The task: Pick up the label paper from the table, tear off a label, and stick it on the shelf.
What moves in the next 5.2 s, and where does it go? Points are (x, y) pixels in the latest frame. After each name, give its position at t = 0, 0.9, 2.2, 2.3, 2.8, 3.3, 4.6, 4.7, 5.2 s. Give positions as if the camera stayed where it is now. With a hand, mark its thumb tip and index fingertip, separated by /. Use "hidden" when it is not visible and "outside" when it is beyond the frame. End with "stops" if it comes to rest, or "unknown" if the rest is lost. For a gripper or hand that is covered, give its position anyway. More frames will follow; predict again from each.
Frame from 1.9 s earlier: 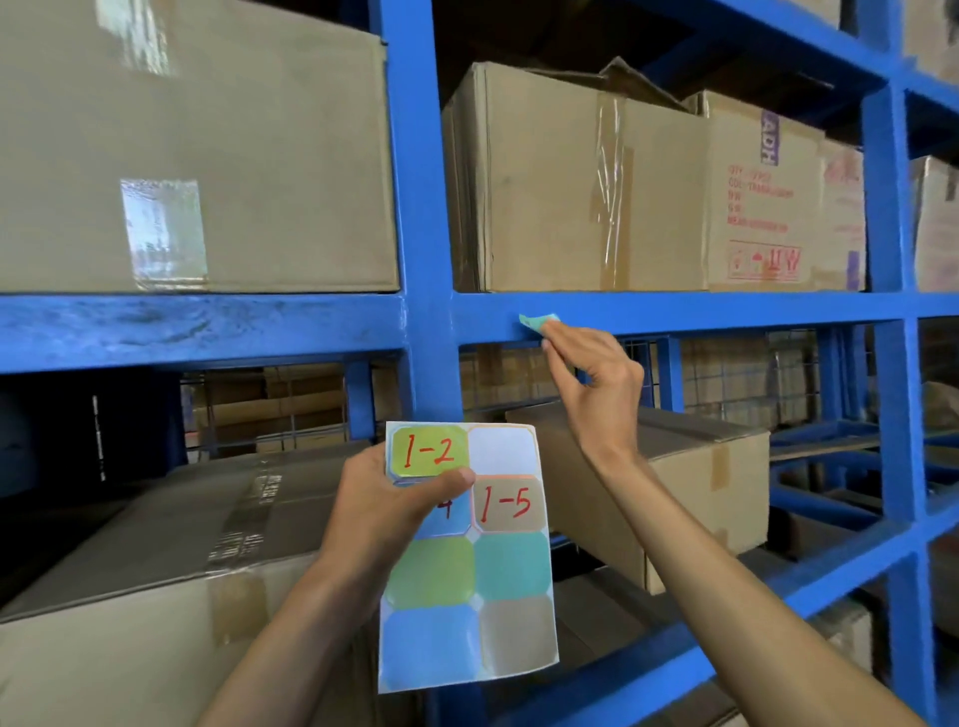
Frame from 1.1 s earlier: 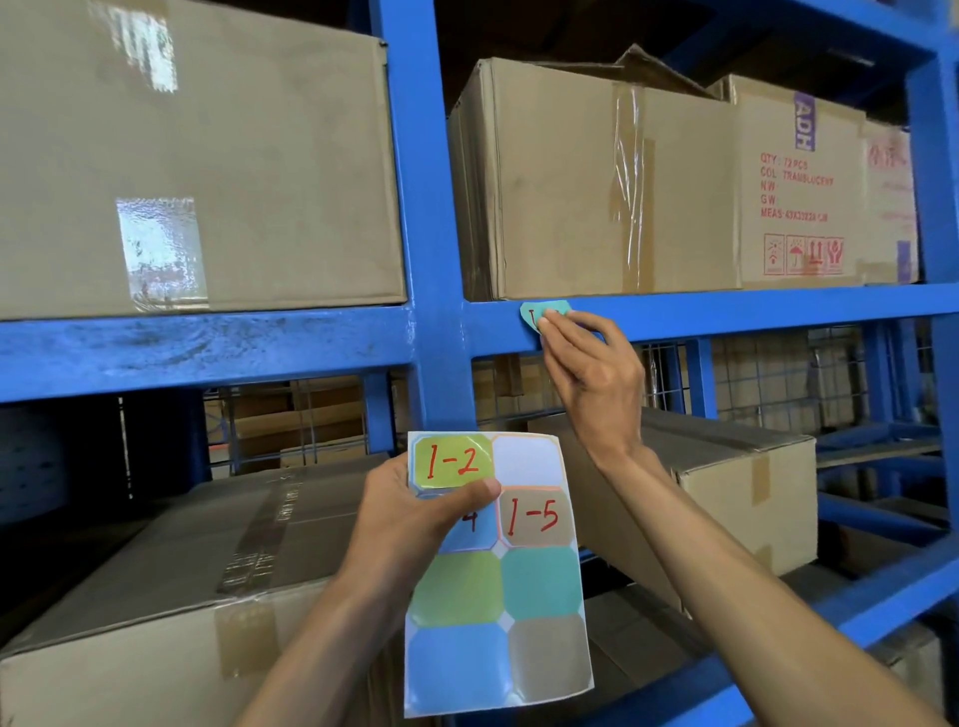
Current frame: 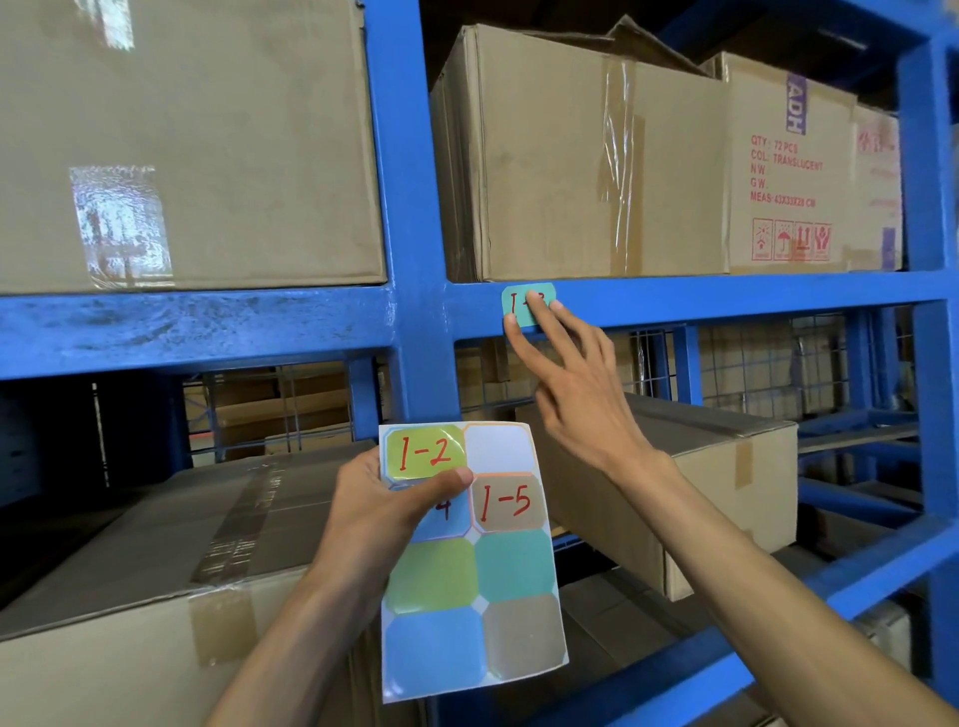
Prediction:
multicolored label sheet: (472, 556) (491, 612) outside outside outside outside outside outside outside
brown label 1-5: (508, 501) (523, 546) outside outside outside outside outside stops
green label 1-2: (426, 451) (431, 508) (461, 678) (455, 699) outside outside outside stops
blue label 1-4: (437, 513) (449, 570) outside outside outside outside outside stops
left hand: (467, 474)/(447, 462) (476, 529)/(468, 515) (506, 707)/(486, 688) (499, 726)/(483, 706) outside outside outside stops
right hand: (545, 384)/(514, 312) (542, 463)/(532, 425) outside/(588, 721) outside outside outside outside stops

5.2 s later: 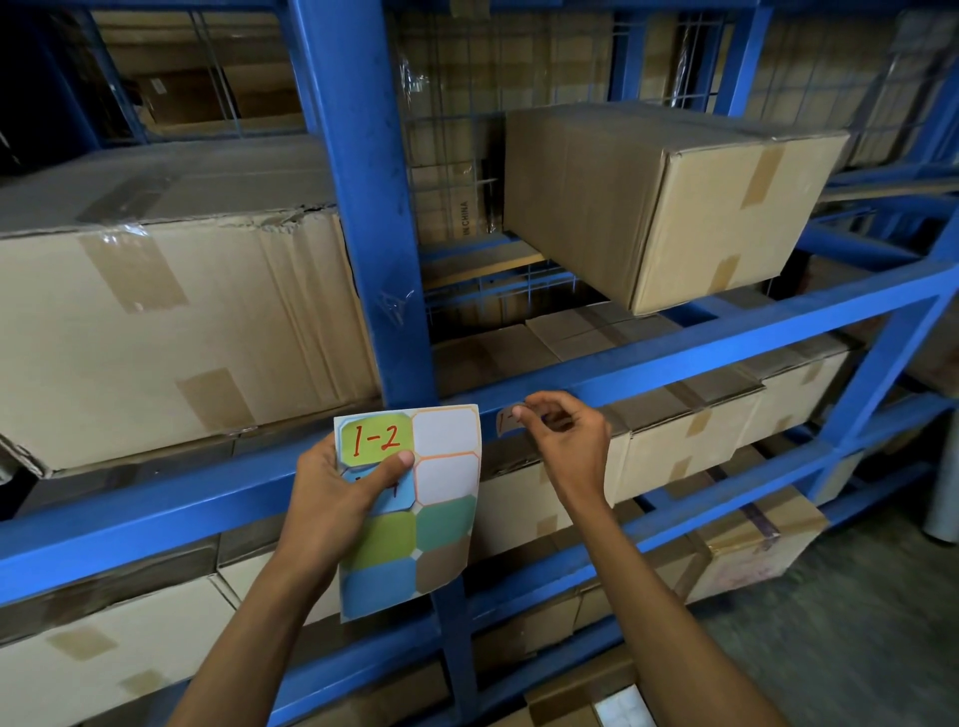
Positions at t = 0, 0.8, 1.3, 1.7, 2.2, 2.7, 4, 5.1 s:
multicolored label sheet: (403, 514) (401, 521) (380, 536) (345, 540) (247, 571) (70, 631) outside outside
green label 1-2: (376, 439) (367, 445) (343, 459) (311, 458) (210, 489) (35, 541) outside outside
blue label 1-4: (387, 490) (379, 498) (356, 513) (321, 515) (218, 543) (44, 609) outside outside
left hand: (408, 456)/(398, 441) (403, 461)/(391, 446) (378, 475)/(366, 458) (348, 476)/(340, 458) (229, 494)/(239, 497) (12, 523)/(72, 545) outside outside
right hand: (515, 410)/(524, 401) (518, 431)/(544, 412) (489, 422)/(540, 408) (490, 419)/(547, 407) (329, 491)/(340, 494) (79, 563)/(116, 505) outside unknown

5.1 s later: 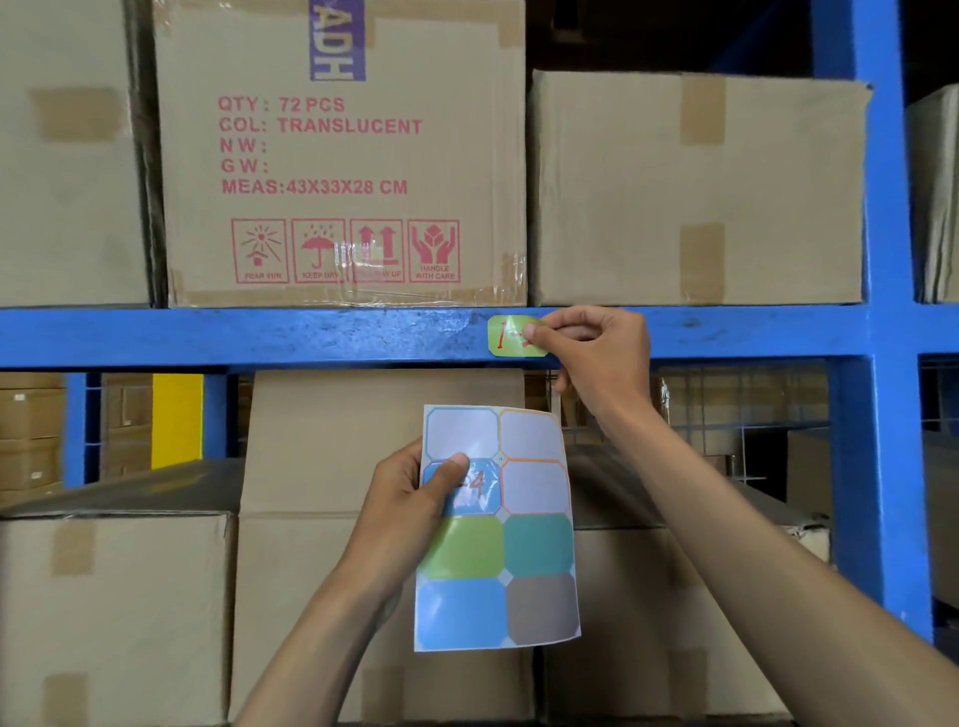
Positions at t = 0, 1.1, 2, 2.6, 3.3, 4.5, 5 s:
multicolored label sheet: (498, 525) (501, 538) (501, 556) (511, 586) (601, 669) outside outside
blue label 1-4: (466, 487) (468, 501) (470, 515) (476, 547) (578, 635) outside outside
left hand: (461, 456)/(482, 457) (466, 471)/(487, 470) (467, 486)/(487, 485) (470, 501)/(497, 513) (554, 576)/(604, 583) outside outside
right hand: (528, 323)/(540, 328) (550, 319)/(579, 320) (495, 309)/(570, 316) (513, 445)/(536, 453) (601, 645)/(616, 613) outside outside

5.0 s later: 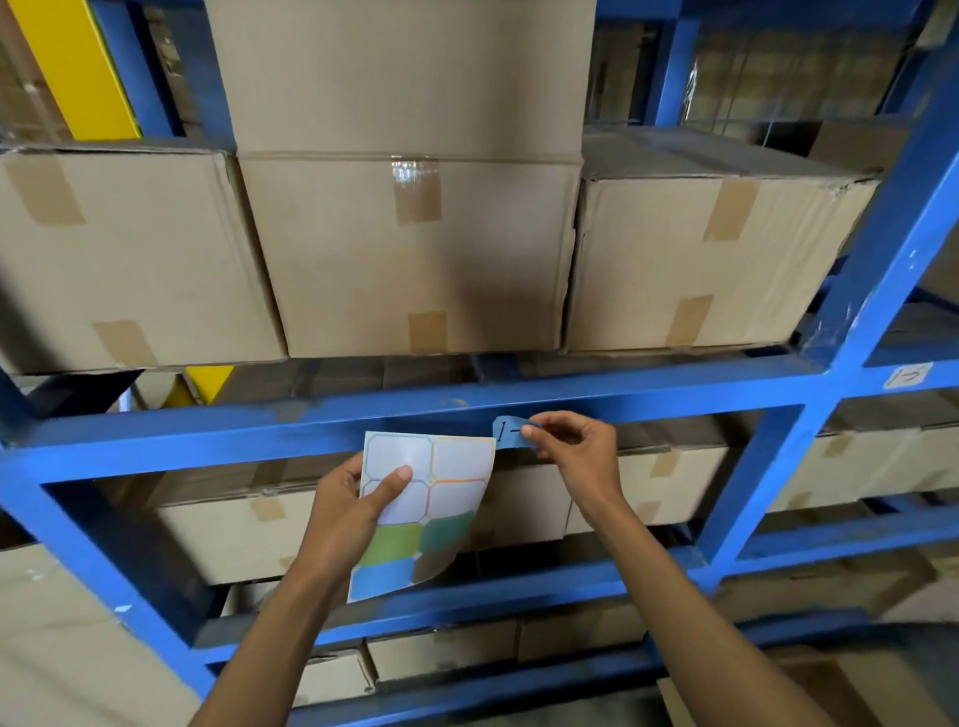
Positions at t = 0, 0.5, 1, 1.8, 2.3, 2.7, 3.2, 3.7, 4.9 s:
multicolored label sheet: (421, 516) (427, 513) (429, 502) (427, 502) (414, 508) (417, 515) (527, 542) (913, 684) hidden
left hand: (407, 471)/(410, 459) (412, 467)/(414, 453) (415, 458)/(414, 442) (414, 456)/(414, 442) (401, 460)/(402, 445) (404, 466)/(405, 452) (518, 482)/(519, 471) (889, 656)/(892, 625) unknown
right hand: (524, 430)/(529, 422) (520, 418)/(527, 413) (517, 414)/(525, 411) (536, 426)/(563, 416) (491, 429)/(544, 414) (486, 410)/(556, 417) (610, 488)/(575, 507) outside unknown

